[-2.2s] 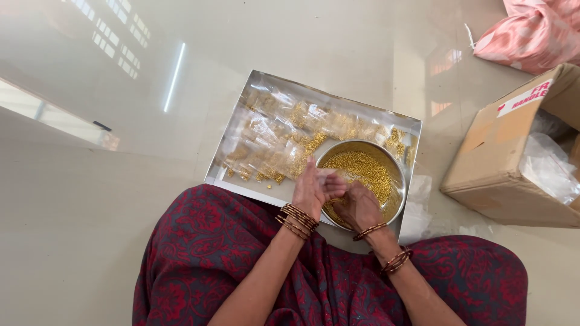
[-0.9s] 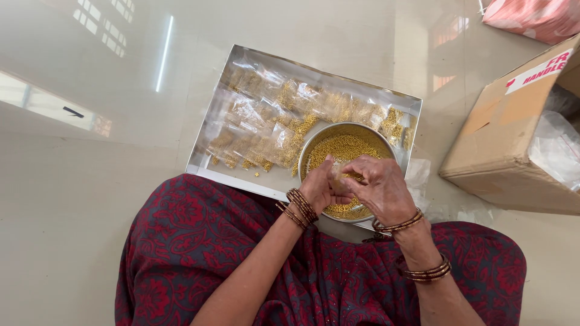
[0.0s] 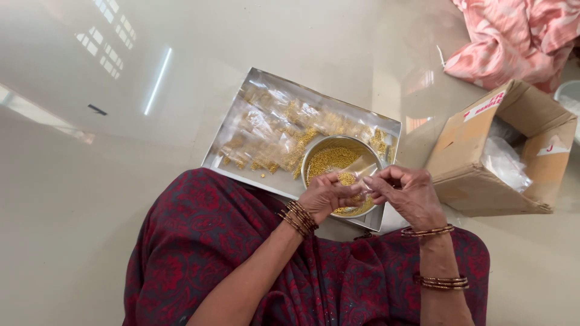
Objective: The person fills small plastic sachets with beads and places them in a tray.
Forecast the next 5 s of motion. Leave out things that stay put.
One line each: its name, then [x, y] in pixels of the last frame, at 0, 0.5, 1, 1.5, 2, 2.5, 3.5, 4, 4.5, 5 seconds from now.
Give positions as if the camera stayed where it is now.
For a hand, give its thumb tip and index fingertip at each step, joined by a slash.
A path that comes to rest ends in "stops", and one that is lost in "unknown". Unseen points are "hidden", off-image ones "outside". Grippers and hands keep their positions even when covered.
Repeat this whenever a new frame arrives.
clear plastic sachet with gold beads: [355, 177] [350, 184] [361, 189] [364, 203] [283, 167] [291, 155] [290, 156] [295, 157] [290, 153] [290, 153]
empty clear plastic sachet: hidden hidden hidden hidden hidden hidden hidden hidden [403, 198] [357, 190]
left hand: [354, 186]/[359, 174] [342, 175]/[352, 178] [339, 172]/[343, 179] [349, 186]/[353, 180] [290, 161]/[285, 159] [285, 150]/[283, 150] [294, 161]/[288, 157] [297, 163]/[287, 139] [359, 195]/[353, 182] [341, 188]/[342, 189]
right hand: [368, 179]/[369, 182] [368, 190]/[371, 182] [381, 179]/[381, 172] [369, 186]/[370, 180] [414, 182]/[415, 177] [402, 219]/[408, 210] [399, 220]/[403, 213] [418, 209]/[415, 205] [418, 192]/[418, 185] [383, 174]/[375, 168]

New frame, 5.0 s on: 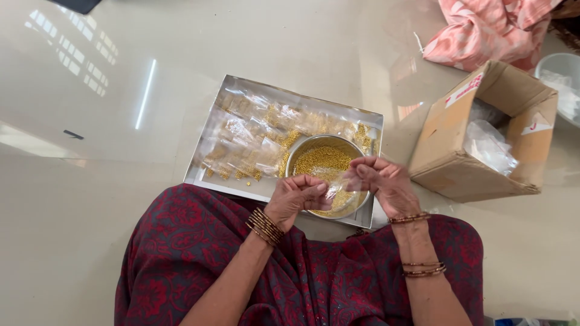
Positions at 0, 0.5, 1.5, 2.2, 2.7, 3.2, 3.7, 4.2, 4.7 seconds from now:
empty clear plastic sachet: [338, 186] [327, 187] [310, 168] [308, 171] [308, 170] [309, 170] [310, 171] stops
left hand: [322, 186]/[324, 186] [319, 181]/[312, 187] [290, 166]/[290, 168] [289, 167]/[288, 170] [290, 167]/[290, 170] stops
right hand: [361, 168]/[354, 162] [342, 187]/[339, 189] [381, 198]/[402, 185] [399, 194]/[404, 186] [412, 190]/[412, 186] [415, 191]/[416, 190] [414, 194]/[410, 190] [392, 198]/[404, 194] [422, 185]/[424, 180]

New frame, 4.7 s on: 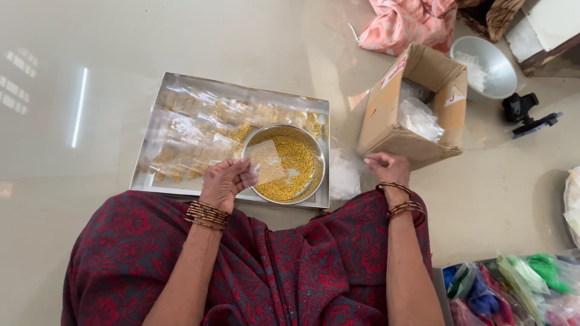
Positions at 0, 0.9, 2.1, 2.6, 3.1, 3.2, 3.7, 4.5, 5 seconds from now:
empty clear plastic sachet: [265, 162] [271, 164] [282, 177] hidden hidden hidden hidden hidden hidden
small clear plastic sachet: [356, 162] [345, 154] [341, 151] [353, 153] [285, 195] [281, 195] [283, 193] stops
left hand: [244, 159]/[243, 164] [256, 164]/[257, 167] [281, 172]/[283, 174] [319, 169]/[315, 174] [273, 190]/[279, 195] [270, 188]/[275, 193] [271, 181]/[278, 187] [295, 206]/[279, 197] [282, 200]/[280, 200]
right hand: [368, 161]/[369, 157] [358, 164]/[353, 164] [354, 156]/[349, 157] [366, 163]/[364, 168] [322, 177]/[312, 191] [316, 184]/[308, 193] [302, 195]/[295, 196] [289, 193]/[295, 201] [287, 191]/[287, 196]

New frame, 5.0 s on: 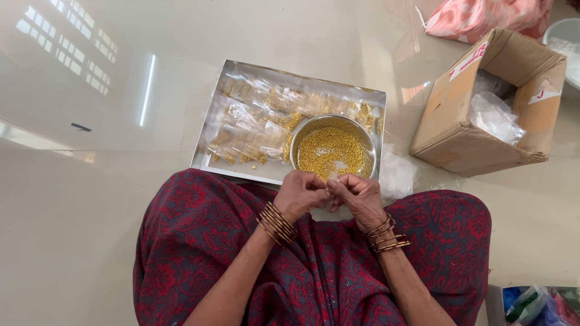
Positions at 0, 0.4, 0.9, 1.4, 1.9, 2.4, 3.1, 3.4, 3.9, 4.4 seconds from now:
small clear plastic sachet: [330, 188] [333, 175] [324, 174] [323, 175] [318, 180] [314, 187] [311, 183] [316, 183] [277, 153] [287, 156]
left hand: [326, 193]/[324, 192] [320, 180]/[315, 183] [317, 180]/[310, 182] [315, 186]/[310, 185] [315, 181]/[309, 181] [322, 217]/[337, 184] [327, 209]/[328, 176] [332, 206]/[328, 170] [292, 161]/[276, 136] [298, 165]/[284, 138]
right hand: [332, 184]/[331, 190] [329, 186]/[341, 168] [334, 199]/[321, 185] [324, 203]/[310, 186] [329, 198]/[319, 185] [324, 207]/[314, 198] [331, 203]/[315, 190] [334, 198]/[319, 178] [334, 158]/[337, 139] [316, 178]/[318, 171]

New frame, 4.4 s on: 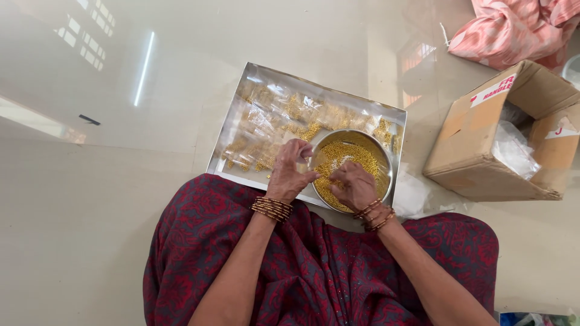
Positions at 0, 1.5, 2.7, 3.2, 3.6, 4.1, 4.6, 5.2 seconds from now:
small clear plastic sachet: [309, 166] [341, 175] [340, 181] [347, 176] [347, 178] [357, 176] [357, 174] [275, 165]
left hand: [319, 176]/[308, 147] [335, 180]/[339, 163] [344, 186]/[342, 170] [339, 185]/[354, 163] [344, 180]/[353, 177] [347, 183]/[365, 167] [349, 176]/[359, 169] [274, 148]/[271, 155]
right hand: [330, 187]/[332, 180] [349, 171]/[351, 169] [343, 179]/[343, 172] [369, 172]/[374, 158] [359, 185]/[356, 173] [371, 168]/[369, 165] [372, 175]/[371, 169] [379, 180]/[380, 170]

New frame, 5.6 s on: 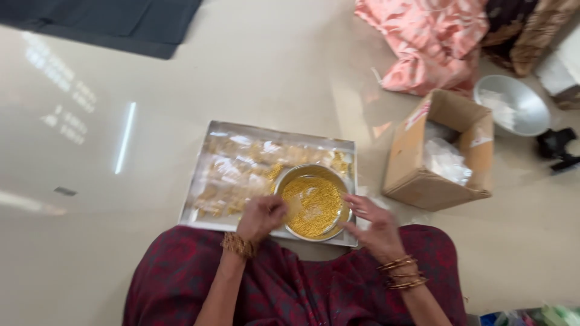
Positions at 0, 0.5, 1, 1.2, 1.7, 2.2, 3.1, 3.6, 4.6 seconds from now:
small clear plastic sachet: [290, 209] [357, 190] [404, 193] [393, 174] [352, 156] [339, 158] [328, 152] stops
left hand: [285, 209]/[285, 210] [331, 175]/[326, 183] [349, 176]/[349, 175] [342, 176]/[339, 173] [346, 172]/[336, 166] [331, 152]/[332, 153] [310, 145]/[307, 149] [293, 213]/[293, 215] [310, 212]/[313, 211]
right hand: [341, 223]/[345, 196] [367, 202]/[367, 199] [405, 204]/[406, 204] [392, 185]/[393, 184] [358, 165]/[359, 166] [339, 167]/[339, 173] [364, 171]/[371, 171] [359, 226]/[367, 213] [335, 219]/[336, 203]

